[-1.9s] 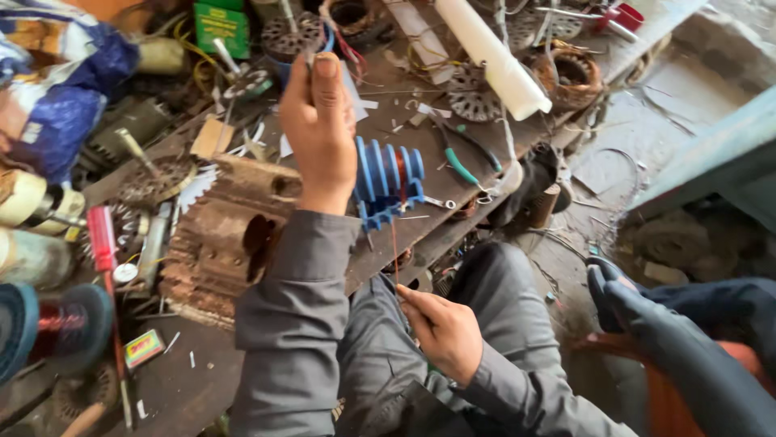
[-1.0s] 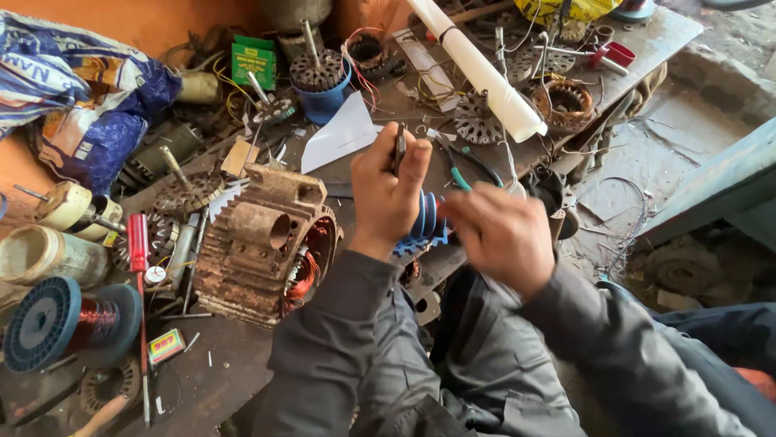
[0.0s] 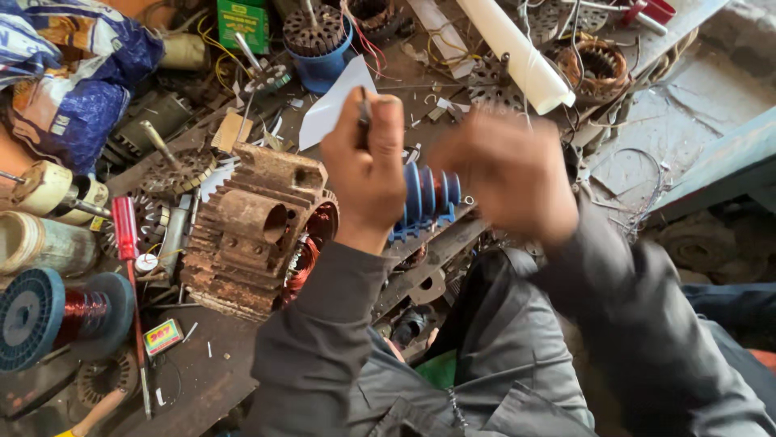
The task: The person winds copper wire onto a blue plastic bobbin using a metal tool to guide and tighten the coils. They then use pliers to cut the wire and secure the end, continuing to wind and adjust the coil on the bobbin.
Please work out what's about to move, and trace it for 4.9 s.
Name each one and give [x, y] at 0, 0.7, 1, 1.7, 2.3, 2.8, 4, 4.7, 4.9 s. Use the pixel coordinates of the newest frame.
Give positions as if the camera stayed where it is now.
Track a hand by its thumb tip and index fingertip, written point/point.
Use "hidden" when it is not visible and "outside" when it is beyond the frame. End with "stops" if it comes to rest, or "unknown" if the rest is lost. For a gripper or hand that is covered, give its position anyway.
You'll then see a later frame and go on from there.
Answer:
blue plastic bobbin on metal bar: [421, 194] [425, 193] [415, 181] [416, 180] [409, 182] [419, 179] [409, 187] [414, 186] [420, 184]
copper wire strand: [438, 180] [451, 201] [445, 213] [441, 202] [437, 245] [439, 233] [439, 232] [417, 124] [422, 112]
left hand: [385, 104]/[394, 124] [424, 112]/[416, 138] [393, 103]/[399, 131] [390, 116]/[391, 144] [375, 130]/[384, 152] [398, 124]/[395, 150] [377, 138]/[380, 154] [385, 139]/[387, 163] [391, 132]/[391, 154]
right hand: [462, 164]/[448, 165] [433, 193]/[422, 185] [479, 228]/[462, 225] [429, 198]/[418, 185] [446, 269]/[425, 264] [433, 260]/[421, 247] [448, 253]/[442, 254] [434, 22]/[406, 54] [435, 18]/[405, 53]

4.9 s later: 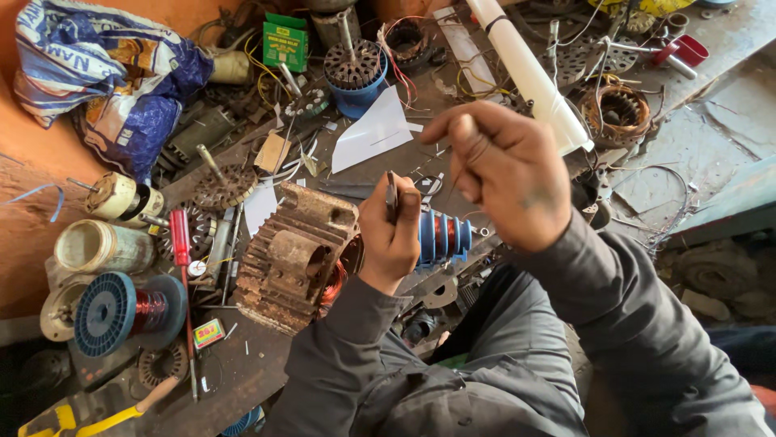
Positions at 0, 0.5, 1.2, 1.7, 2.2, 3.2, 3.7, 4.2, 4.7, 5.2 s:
blue plastic bobbin on metal bar: [435, 237] [440, 246] [422, 241] [419, 212] [445, 230] [455, 234] [447, 238] [448, 242] [451, 243] [458, 243]
copper wire strand: [441, 194] [446, 182] [442, 263] [430, 234] [455, 260] [456, 272] [452, 267] [463, 260] [466, 243] [468, 226]
left hand: [412, 191]/[411, 205] [423, 209]/[417, 221] [384, 201]/[391, 211] [372, 136]/[381, 156] [415, 176]/[415, 189] [437, 199]/[428, 208] [431, 206]/[423, 215] [429, 206]/[422, 216] [437, 209]/[428, 218] [448, 211]/[433, 222]
right hand: [459, 120]/[430, 138] [457, 80]/[433, 101] [431, 284]/[430, 277] [442, 306]/[435, 285] [466, 302]/[460, 290] [458, 297]/[449, 287] [444, 286]/[438, 288] [453, 275]/[448, 266] [452, 245]/[450, 240] [457, 215]/[458, 211]

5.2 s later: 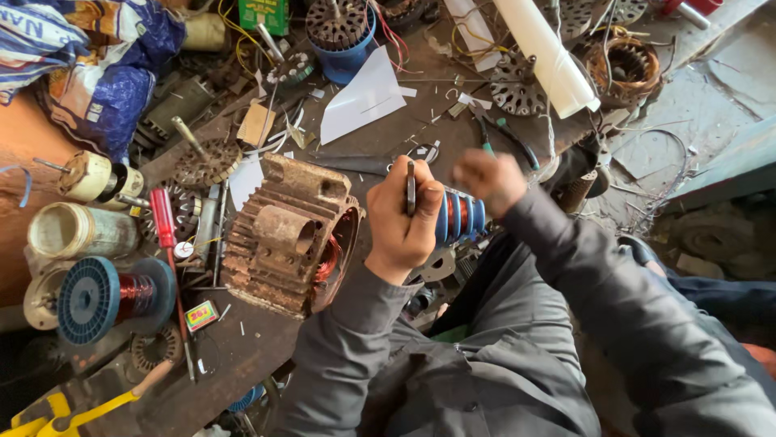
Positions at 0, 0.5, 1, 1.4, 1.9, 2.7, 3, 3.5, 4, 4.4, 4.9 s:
blue plastic bobbin on metal bar: [452, 216] [469, 225] [447, 243] [438, 230] [453, 243] [451, 229] [455, 231] [466, 230] [455, 231] [452, 224] [449, 215]
copper wire strand: [463, 200] [472, 199] [478, 276] [447, 326] [466, 207] [462, 217] [466, 214] [475, 200] [467, 217] [458, 264] [457, 246]
left hand: [441, 182]/[425, 194] [465, 187]/[444, 198] [464, 282]/[420, 273] [424, 200]/[423, 207] [434, 207]/[433, 215] [435, 194]/[428, 200] [440, 192]/[433, 202] [454, 203]/[443, 209] [431, 191]/[429, 201] [427, 183]/[431, 196] [424, 171]/[424, 184]
right hand: [452, 189]/[452, 184] [466, 156]/[463, 154] [516, 310]/[512, 320] [448, 412]/[454, 388] [484, 154]/[466, 156] [477, 206]/[455, 199] [456, 205]/[455, 203] [485, 185]/[482, 182] [496, 221]/[486, 220] [461, 296]/[455, 287] [450, 268]/[444, 260]

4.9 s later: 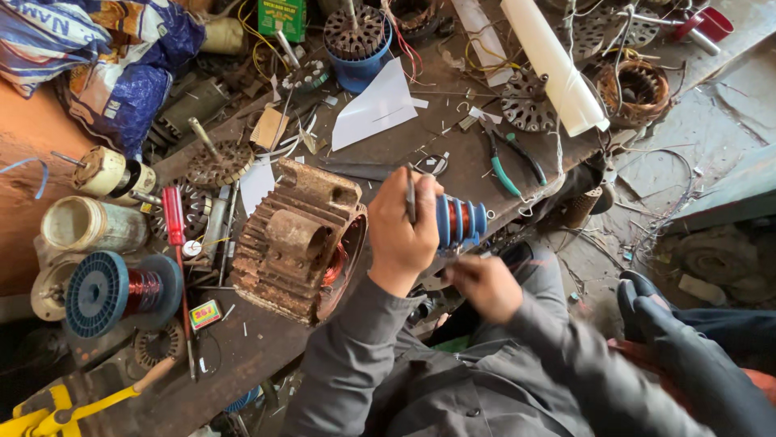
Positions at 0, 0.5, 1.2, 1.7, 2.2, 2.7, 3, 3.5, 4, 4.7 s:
blue plastic bobbin on metal bar: [452, 222] [462, 228] [465, 231] [455, 228] [460, 228] [463, 230] [462, 229] [468, 228] [452, 231] [458, 225]
copper wire strand: [458, 252] [469, 241] [467, 262] [457, 257] [468, 245] [472, 232] [468, 229] [470, 245] [486, 163] [516, 241]
left hand: [429, 178]/[428, 190] [442, 184]/[438, 197] [444, 195]/[444, 203] [431, 187]/[434, 200] [437, 188]/[437, 201] [441, 193]/[439, 202] [446, 192]/[437, 204] [451, 191]/[441, 201] [460, 237]/[450, 183] [466, 252]/[458, 208]
right hand: [451, 274]/[444, 266] [456, 254]/[450, 238] [465, 300]/[463, 296] [453, 281]/[451, 283] [452, 259]/[445, 251] [457, 238]/[455, 229] [483, 249]/[474, 244] [460, 264]/[455, 258] [517, 92]/[505, 83] [589, 240]/[553, 235]

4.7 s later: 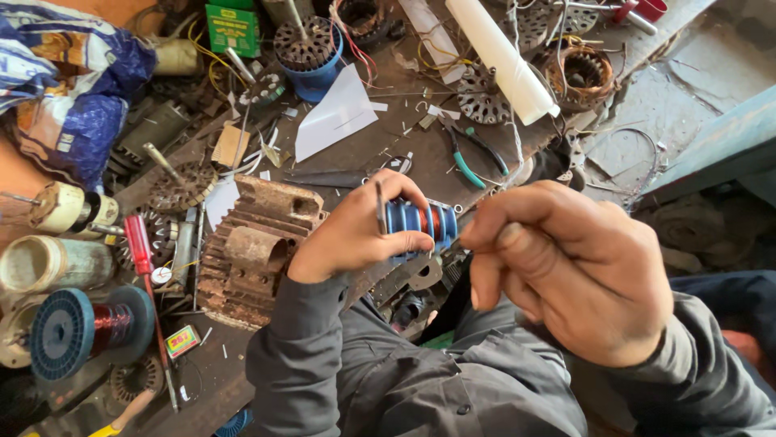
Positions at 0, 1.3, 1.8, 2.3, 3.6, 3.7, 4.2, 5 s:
blue plastic bobbin on metal bar: [418, 225] [406, 218] [383, 161] [385, 155] [421, 215] [422, 213] [420, 200] [424, 218]
copper wire strand: [451, 233] [423, 232] [402, 176] [405, 177] [437, 205] [436, 221] [427, 239] [441, 250]
left hand: [429, 250]/[417, 208] [395, 189]/[392, 178] [342, 105]/[355, 107] [342, 93]/[355, 93] [397, 164]/[395, 161] [395, 160]/[394, 156] [388, 151]/[387, 149] [394, 179]/[398, 174]
right hand: [515, 223]/[485, 223] [423, 226]/[419, 205] [408, 185]/[408, 173] [404, 197]/[400, 190] [421, 196]/[415, 196] [422, 207]/[417, 208] [425, 258]/[426, 252] [456, 275]/[454, 269]

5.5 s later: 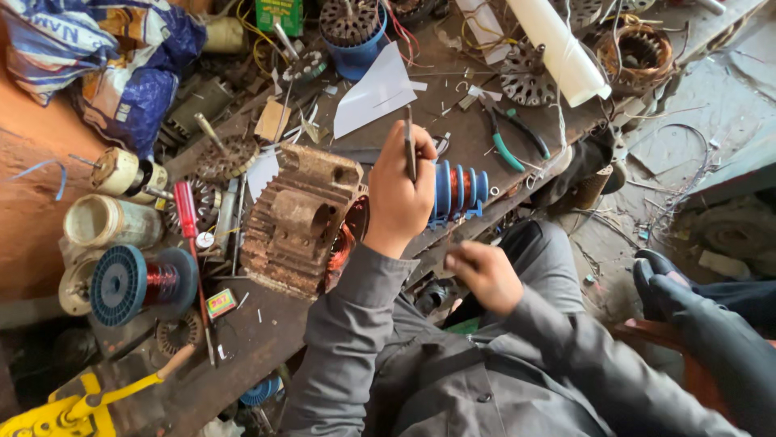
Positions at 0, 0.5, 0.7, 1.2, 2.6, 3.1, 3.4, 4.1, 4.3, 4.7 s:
blue plastic bobbin on metal bar: [452, 192] [462, 198] [462, 192] [470, 201] [449, 192] [458, 194] [466, 200] [461, 193] [458, 197] [465, 197]
copper wire strand: [460, 231] [477, 196] [454, 240] [481, 221] [460, 239] [464, 228] [478, 180] [475, 194] [468, 191] [460, 177]
left hand: [423, 157]/[426, 153] [434, 164]/[439, 159] [433, 159]/[436, 155] [448, 166]/[450, 158] [419, 161]/[420, 158] [430, 163]/[432, 160] [439, 174]/[440, 167] [431, 165]/[434, 160] stops
right hand: [451, 258]/[453, 258] [459, 196]/[461, 188] [456, 268]/[458, 264] [459, 220]/[457, 219] [465, 272]/[464, 264] [459, 250]/[458, 248] [495, 163]/[488, 161] [476, 219]/[474, 211] [478, 180]/[469, 172] [455, 172]/[452, 167]

